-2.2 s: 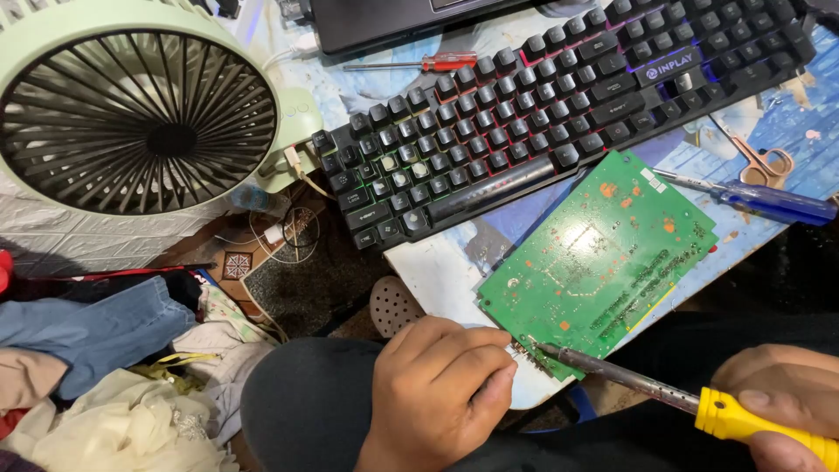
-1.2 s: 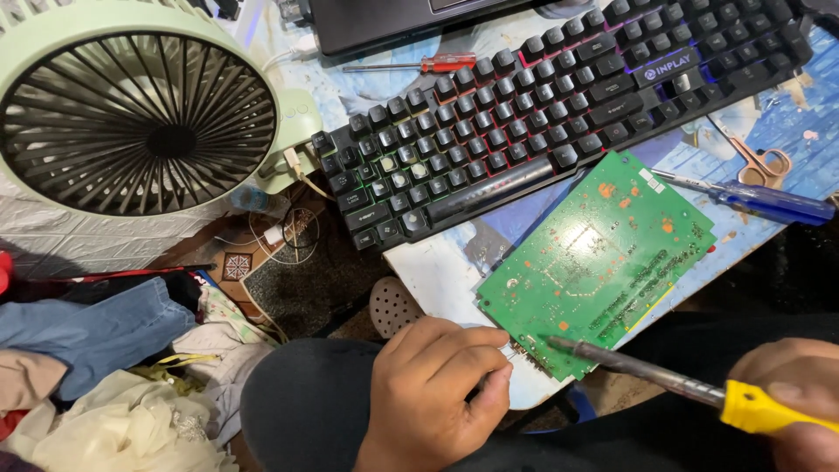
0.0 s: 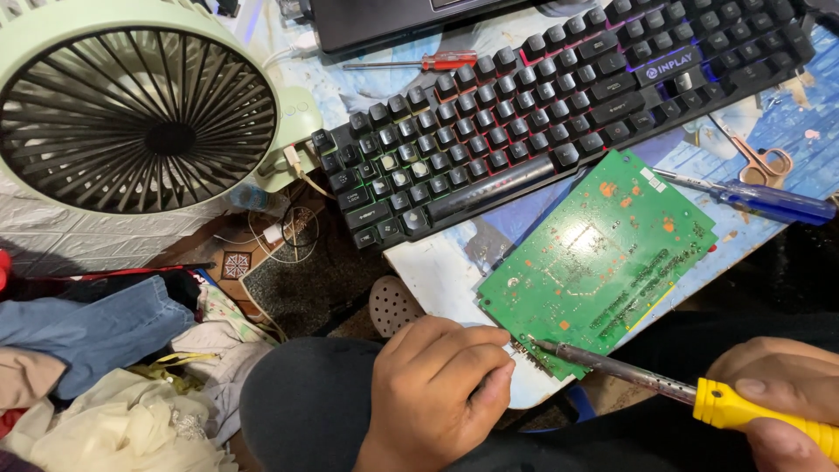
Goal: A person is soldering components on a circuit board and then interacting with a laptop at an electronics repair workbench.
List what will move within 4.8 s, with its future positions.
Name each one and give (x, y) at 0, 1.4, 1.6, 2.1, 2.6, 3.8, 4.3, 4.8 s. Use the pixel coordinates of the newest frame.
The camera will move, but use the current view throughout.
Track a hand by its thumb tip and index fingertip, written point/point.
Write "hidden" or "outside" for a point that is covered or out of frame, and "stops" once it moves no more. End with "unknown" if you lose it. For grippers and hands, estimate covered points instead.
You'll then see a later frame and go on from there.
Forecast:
yellow-handled soldering iron: (708, 401) (744, 397) (726, 393) (708, 394) (706, 394) (716, 391) (706, 391) (705, 390)
right hand: (768, 421)/(749, 384) (805, 420)/(784, 382) (788, 413)/(759, 373) (767, 411)/(742, 374) (766, 414)/(745, 374) (779, 411)/(751, 375) (767, 406)/(740, 371) (764, 407)/(740, 370)

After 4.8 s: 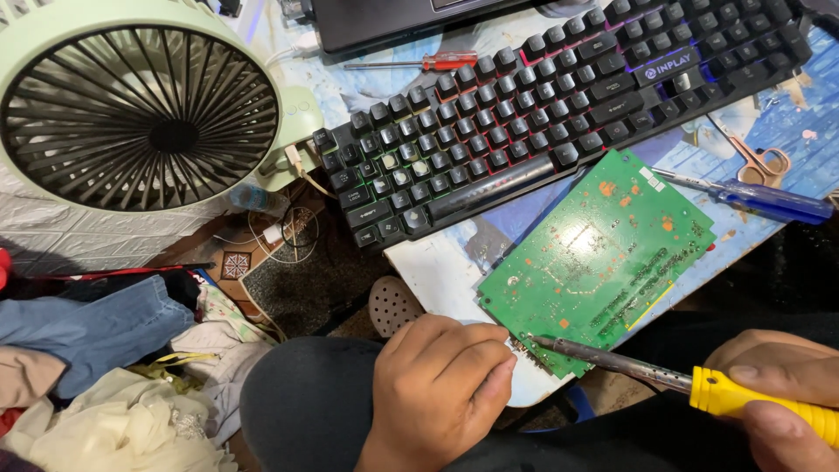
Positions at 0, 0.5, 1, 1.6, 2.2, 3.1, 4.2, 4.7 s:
yellow-handled soldering iron: (704, 389) (727, 386) (705, 384) (705, 384) (705, 385) (710, 380) (703, 379) (702, 380)
right hand: (763, 406)/(739, 369) (793, 401)/(761, 366) (763, 398)/(742, 367) (764, 399)/(741, 368) (764, 397)/(741, 368) (773, 393)/(746, 362) (761, 399)/(734, 363) (759, 398)/(734, 364)

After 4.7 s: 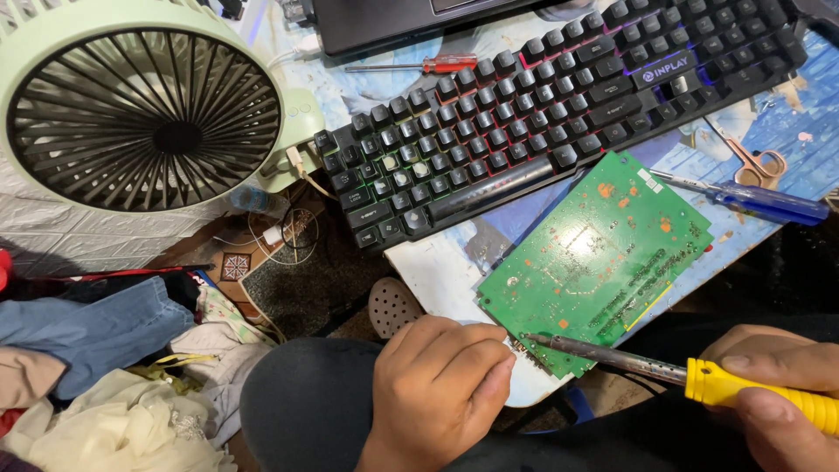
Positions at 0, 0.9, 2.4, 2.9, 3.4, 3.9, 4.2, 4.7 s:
yellow-handled soldering iron: (700, 380) (701, 382) (701, 378) (768, 367) (757, 368) (744, 368) (735, 368) (705, 356)
right hand: (756, 399)/(731, 364) (755, 399)/(734, 364) (756, 396)/(731, 361) (827, 379)/(803, 351) unknown

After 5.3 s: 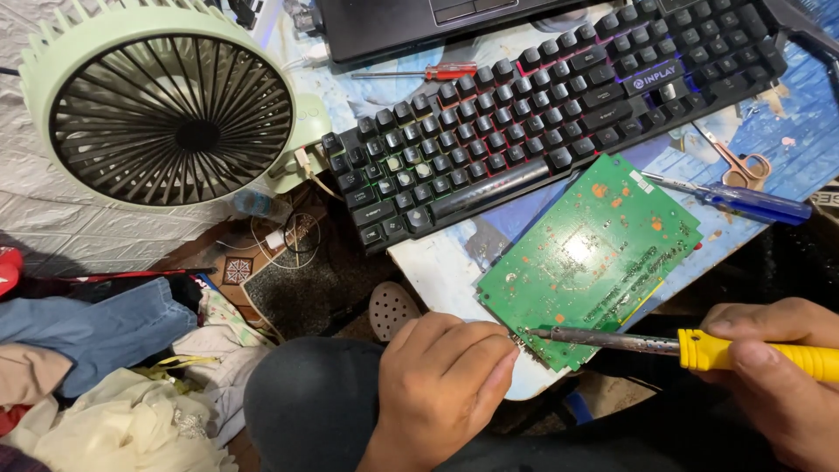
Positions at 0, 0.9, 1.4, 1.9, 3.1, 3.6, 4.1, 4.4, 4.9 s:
yellow-handled soldering iron: (692, 349) (693, 350) (692, 350) (810, 290) (807, 300) (826, 277) (732, 384) (734, 391) (787, 368)
small spool of solder wire: (484, 376) (484, 375) (478, 375) (480, 385) (464, 369) (452, 389) (589, 462) (602, 460) outside
left hand: (510, 347)/(510, 347) (511, 346)/(509, 345) (503, 343)/(503, 348) (513, 361)/(506, 364) (487, 341)/(491, 337) (474, 360)/(477, 352) (650, 468)/(652, 461) (666, 464)/(675, 450) outside
right hand: (748, 351)/(722, 330) (748, 351)/(724, 333) (745, 351)/(718, 335) outside outside/(833, 290) (820, 317)/outside (775, 441)/(705, 421) (707, 466)/(756, 448) (749, 439)/(818, 420)

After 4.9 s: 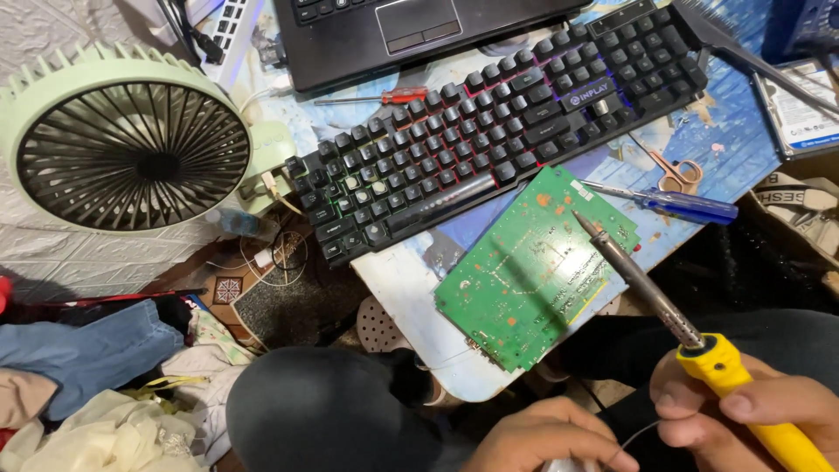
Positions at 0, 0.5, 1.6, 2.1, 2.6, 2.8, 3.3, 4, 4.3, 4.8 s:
yellow-handled soldering iron: (708, 358) (720, 362) (792, 320) (821, 285) outside outside (788, 276) (712, 280) stops
small spool of solder wire: (566, 464) (544, 459) (414, 402) (377, 383) (354, 373) (360, 339) (373, 306) (376, 308) stops
left hand: outside/(629, 461) outside/(599, 460) (448, 371)/(453, 354) (404, 353)/(414, 327) (401, 344)/(400, 327) (425, 309)/(410, 297) (408, 275)/(408, 275) (414, 274)/(407, 276) stops
right hand: (680, 427)/(732, 405) (674, 422)/(737, 413) outside/(762, 351) unknown

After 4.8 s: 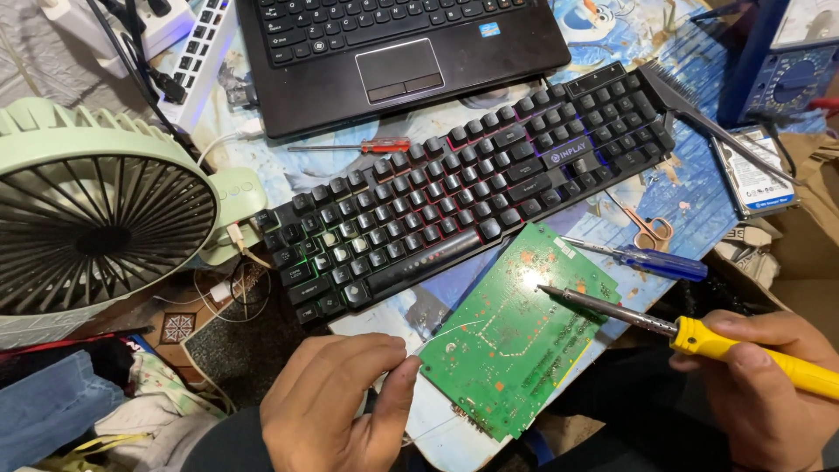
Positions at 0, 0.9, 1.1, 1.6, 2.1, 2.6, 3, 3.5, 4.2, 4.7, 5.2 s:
yellow-handled soldering iron: (688, 336) (683, 336) (683, 336) (755, 317) (773, 293) (781, 303) (824, 343) (794, 347) (782, 351) (771, 350) (762, 382)
small spool of solder wire: (371, 396) (372, 396) (372, 397) (375, 397) (382, 390) (390, 387) (393, 387) (396, 383) stops
left hand: (412, 352)/(404, 353) (412, 353)/(408, 354) (412, 352)/(408, 354) (415, 352)/(408, 354) (419, 348)/(415, 349) (423, 348)/(420, 351) (427, 347)/(423, 348) (432, 341)/(422, 342) (434, 341)/(424, 343) stops
right hand: (738, 350)/(720, 329) (733, 348)/(715, 330) (735, 350)/(715, 330) (814, 337)/(793, 323) (823, 314)/(806, 292) outside/(814, 312) outside outside/(838, 356) outside/(827, 355) outside/(814, 355) outside/(810, 392)

